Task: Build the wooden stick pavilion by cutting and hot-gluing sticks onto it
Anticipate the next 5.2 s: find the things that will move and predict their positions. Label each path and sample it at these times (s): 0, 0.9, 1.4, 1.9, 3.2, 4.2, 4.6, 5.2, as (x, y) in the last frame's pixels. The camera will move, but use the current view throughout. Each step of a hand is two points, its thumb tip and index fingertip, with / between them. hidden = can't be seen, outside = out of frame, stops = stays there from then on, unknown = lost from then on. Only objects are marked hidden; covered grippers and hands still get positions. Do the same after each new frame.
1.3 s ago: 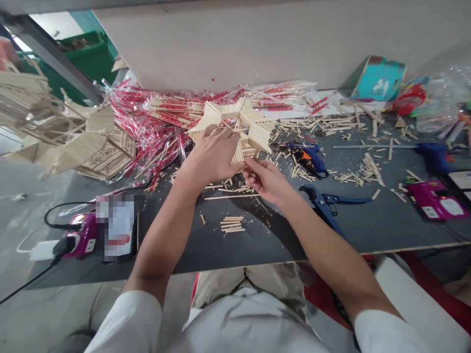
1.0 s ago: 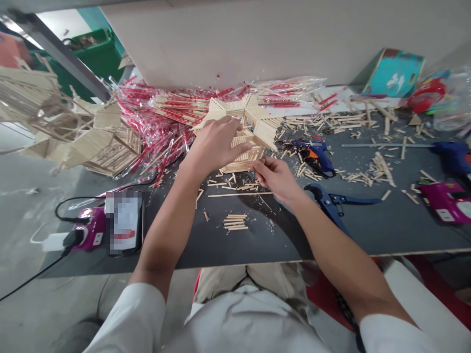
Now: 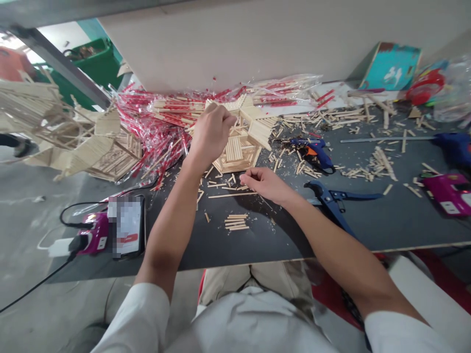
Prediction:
blue hot glue gun with orange trigger: (316, 150) (316, 150) (305, 138) hidden (262, 104) (257, 112) stops
left hand: (233, 118)/(232, 125) (166, 107)/(169, 129) (171, 127)/(170, 128) (172, 119)/(164, 142) (247, 161)/(243, 134) (245, 158)/(237, 143) (247, 158)/(238, 144) (246, 158)/(239, 140)
right hand: (237, 176)/(245, 186) (312, 147)/(325, 152) (306, 146)/(316, 151) unknown

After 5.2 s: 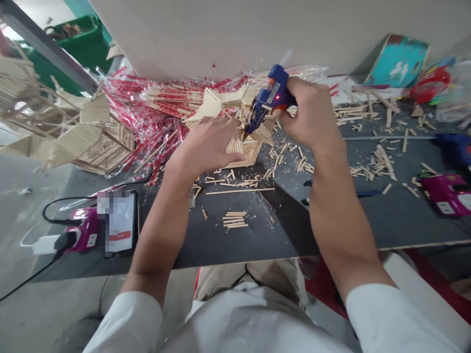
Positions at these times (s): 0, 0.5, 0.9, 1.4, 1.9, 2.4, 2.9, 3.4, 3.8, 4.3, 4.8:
blue hot glue gun with orange trigger: (272, 95) (271, 95) (279, 84) (277, 85) (278, 85) (275, 86) (278, 82) (334, 100) (302, 151) (307, 152) (307, 152)
right hand: (266, 113)/(271, 103) (267, 112)/(271, 102) (277, 100)/(275, 79) (271, 113)/(267, 85) (279, 102)/(274, 75) (281, 99)/(275, 81) (275, 106)/(277, 75) (320, 119)/(334, 122) (295, 160)/(304, 159) (241, 216)/(241, 217) (238, 217)/(244, 214)

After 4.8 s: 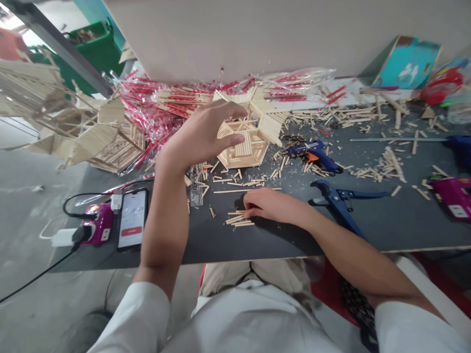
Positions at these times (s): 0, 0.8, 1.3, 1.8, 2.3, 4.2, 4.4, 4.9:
short wooden stick: (238, 213) (241, 184) (256, 172) (256, 154) (253, 143) stops
left hand: (245, 141)/(249, 120) (259, 149)/(255, 149) (257, 160)/(249, 168) (247, 129)/(247, 129) (242, 135)/(244, 134) (244, 126)/(250, 127) (252, 127)/(250, 133) (253, 128)/(248, 136)
right hand: (245, 216)/(251, 213) (249, 188)/(253, 187) (256, 181)/(254, 181) (261, 157)/(258, 168) (254, 147)/(254, 164) (254, 138)/(254, 159) (250, 143)/(251, 159) (250, 145)/(252, 159)

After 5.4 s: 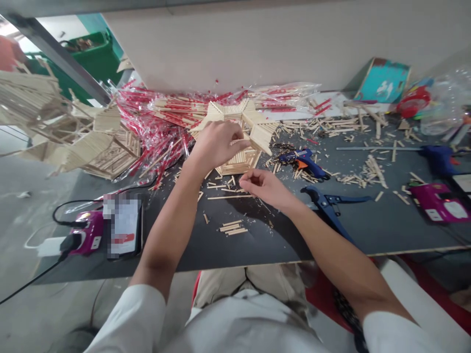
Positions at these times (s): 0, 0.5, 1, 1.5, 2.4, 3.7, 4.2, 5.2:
blue hot glue gun with orange trigger: (305, 161) (305, 161) (305, 161) (299, 158) hidden (275, 114) (271, 112) (279, 102)
left hand: (248, 138)/(241, 142) (218, 115)/(221, 123) (185, 115)/(191, 124) (173, 80)/(184, 113) (190, 105)/(185, 96) (247, 162)/(245, 138) (247, 161)/(241, 141) (244, 157)/(240, 140)
right hand: (237, 183)/(242, 184) (257, 180)/(256, 183) (305, 150)/(313, 146) (293, 167)/(307, 165) unknown

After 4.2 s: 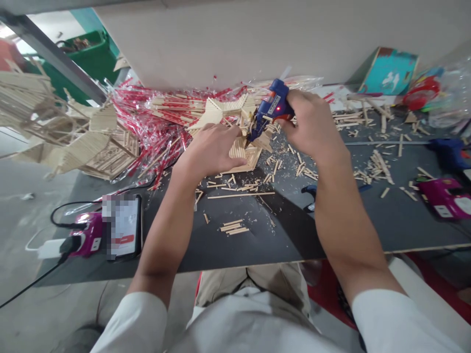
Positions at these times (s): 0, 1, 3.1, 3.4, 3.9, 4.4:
blue hot glue gun with orange trigger: (271, 107) (279, 95) hidden (302, 152) stops
short wooden stick: hidden hidden (229, 223) (229, 223) (229, 207) (229, 187)
left hand: (247, 159)/(240, 139) (243, 155)/(239, 137) (212, 144)/(213, 133) (219, 145)/(218, 136) (217, 145)/(215, 135) (230, 144)/(231, 141)
right hand: (272, 120)/(273, 105) (275, 110)/(280, 96) unknown

